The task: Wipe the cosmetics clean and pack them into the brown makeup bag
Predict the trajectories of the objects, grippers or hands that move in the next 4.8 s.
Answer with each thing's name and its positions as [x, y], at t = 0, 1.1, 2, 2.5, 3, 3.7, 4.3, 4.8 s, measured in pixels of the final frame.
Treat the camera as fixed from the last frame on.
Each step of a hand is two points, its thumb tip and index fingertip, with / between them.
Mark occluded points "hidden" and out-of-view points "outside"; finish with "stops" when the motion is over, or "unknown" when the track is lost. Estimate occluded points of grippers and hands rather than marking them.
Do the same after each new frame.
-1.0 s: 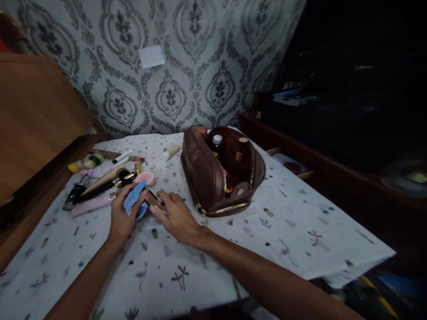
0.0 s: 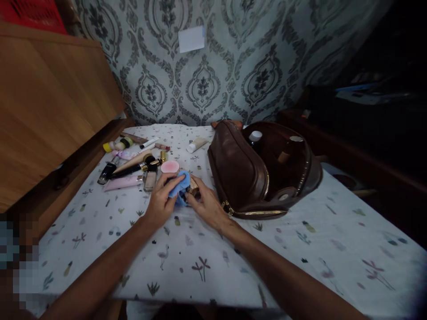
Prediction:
blue cleaning cloth: [180, 186] [175, 189] [169, 185] [170, 186] [177, 191] [181, 195] [162, 176] [241, 126]
gold and black square compact: [193, 189] [195, 183] [189, 188] [191, 179] [196, 176] [196, 177] [186, 164] [292, 134]
left hand: [176, 187]/[184, 174] [176, 183]/[182, 174] [173, 183]/[177, 170] [177, 184]/[176, 171] [177, 191]/[185, 178] [180, 196]/[187, 179] [181, 177]/[181, 159] [275, 115]/[260, 120]
right hand: [186, 194]/[184, 176] [196, 175]/[195, 175] [186, 185]/[187, 180] [193, 177]/[195, 176] [190, 182]/[194, 177] [196, 179]/[192, 175] [203, 162]/[202, 156] [323, 123]/[325, 127]

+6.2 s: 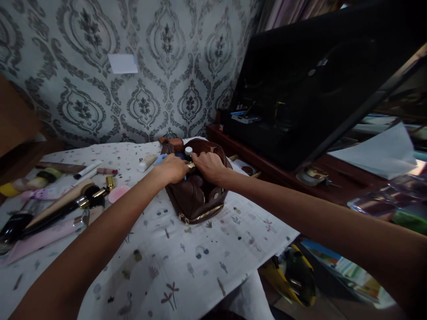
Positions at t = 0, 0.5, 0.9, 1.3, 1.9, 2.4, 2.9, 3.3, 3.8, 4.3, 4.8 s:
blue cleaning cloth: [159, 162] [158, 162] [166, 160] [165, 160] [163, 159] [172, 163] [180, 167] [176, 162] [170, 156] [201, 167] [199, 166]
left hand: [182, 173]/[186, 176] [181, 167]/[190, 160] [187, 167]/[195, 160] [185, 168]/[192, 162] [187, 166]/[184, 159] [181, 159]/[185, 154] [179, 159]/[184, 151] [186, 164]/[183, 157] [191, 159]/[194, 159] [200, 167]/[200, 159] [195, 166]/[199, 158]
right hand: [200, 161]/[195, 158] [203, 165]/[198, 164] [203, 167]/[196, 165] [200, 164]/[193, 162] [203, 166]/[198, 166] [201, 161]/[196, 159] [202, 162]/[196, 157] [202, 166]/[196, 163] [235, 169]/[229, 168] [224, 156]/[221, 149] [216, 154]/[211, 149]

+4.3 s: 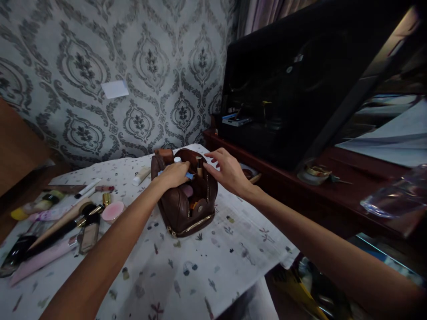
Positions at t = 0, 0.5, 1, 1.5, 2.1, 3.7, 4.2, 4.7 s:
blue cleaning cloth: [189, 176] [187, 175] [183, 168] [180, 161] [183, 160] [81, 208] hidden hidden
slim white cosmetic pen: [87, 188] [87, 188] [87, 188] [87, 188] [87, 188] [87, 188] [87, 188] [98, 194]
right hand: [205, 164]/[202, 157] [199, 163]/[194, 158] [190, 180]/[192, 183] [191, 183]/[192, 186] [186, 183]/[185, 185] [174, 173]/[175, 175] [122, 248]/[118, 253] [123, 241]/[116, 243]

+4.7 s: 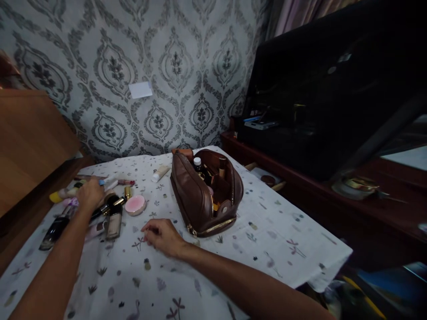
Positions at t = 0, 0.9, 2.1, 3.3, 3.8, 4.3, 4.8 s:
blue cleaning cloth: hidden [143, 231] [121, 226] [132, 234] [128, 236] [142, 239] [134, 233]
slim white cosmetic pen: [122, 187] [149, 207] [128, 240] [140, 232] [138, 230] [146, 231] [152, 219]
right hand: [145, 234]/[139, 235] [149, 216]/[154, 221] [144, 234]/[152, 231] [153, 221]/[159, 223] [152, 222]/[153, 218] [150, 228]/[153, 228] [161, 219]/[155, 217]

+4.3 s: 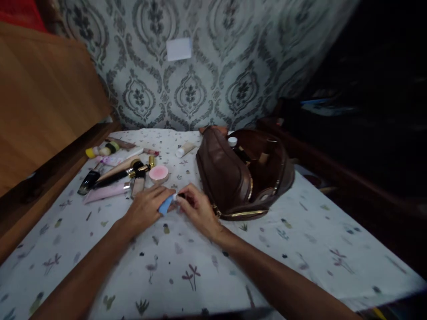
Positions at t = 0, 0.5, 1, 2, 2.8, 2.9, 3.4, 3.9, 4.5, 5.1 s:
blue cleaning cloth: [166, 204] [162, 197] [218, 141] [229, 141] [229, 134] [227, 135] [212, 145] [220, 148] [203, 173] [177, 198]
slim white cosmetic pen: [177, 197] [184, 185] [268, 133] hidden hidden hidden hidden hidden hidden hidden
brown leather makeup bag: [243, 173] [243, 173] [243, 173] [234, 183] [234, 180] [234, 179] [236, 174] [234, 172] [248, 171] [245, 172]
left hand: [174, 201]/[174, 193] [179, 189]/[176, 189] [228, 140]/[231, 142] [230, 138]/[236, 138] [222, 132]/[233, 133] [220, 133]/[231, 135] [221, 150]/[225, 146] [223, 149]/[226, 148] [212, 168]/[212, 162] [172, 200]/[180, 194]
right hand: [178, 196]/[180, 197] [199, 188]/[192, 185] [311, 122]/[305, 122] [253, 139]/[249, 141] [251, 140]/[247, 144] [252, 142]/[249, 147] [249, 193]/[244, 174] [251, 192]/[245, 173] [247, 215]/[237, 201] [176, 202]/[175, 185]

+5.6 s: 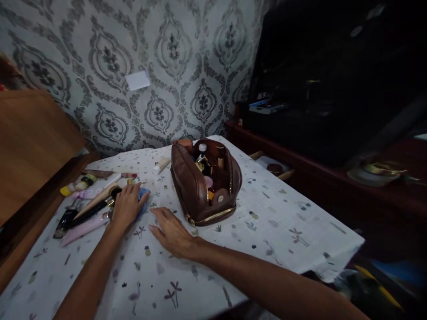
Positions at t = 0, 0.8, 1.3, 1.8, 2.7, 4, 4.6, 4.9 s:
blue cleaning cloth: [143, 197] [146, 215] [144, 216] [154, 198] [151, 196] [143, 211] [156, 205] [157, 211]
round pink jar: [138, 194] [150, 222] [154, 223] [154, 212] [154, 211] [158, 205] [158, 217] [158, 220]
left hand: [146, 192]/[141, 185] [151, 200]/[149, 206] [143, 196]/[149, 195] [167, 219]/[155, 190] [163, 217]/[151, 194] [157, 217]/[145, 203] [145, 214]/[156, 205] [143, 219]/[153, 218]
right hand: [150, 228]/[147, 211] [147, 240]/[150, 202] [146, 237]/[153, 201] [156, 208]/[156, 205] [157, 206]/[155, 206] [158, 206]/[159, 201] [151, 219]/[158, 205] [152, 218]/[156, 206]

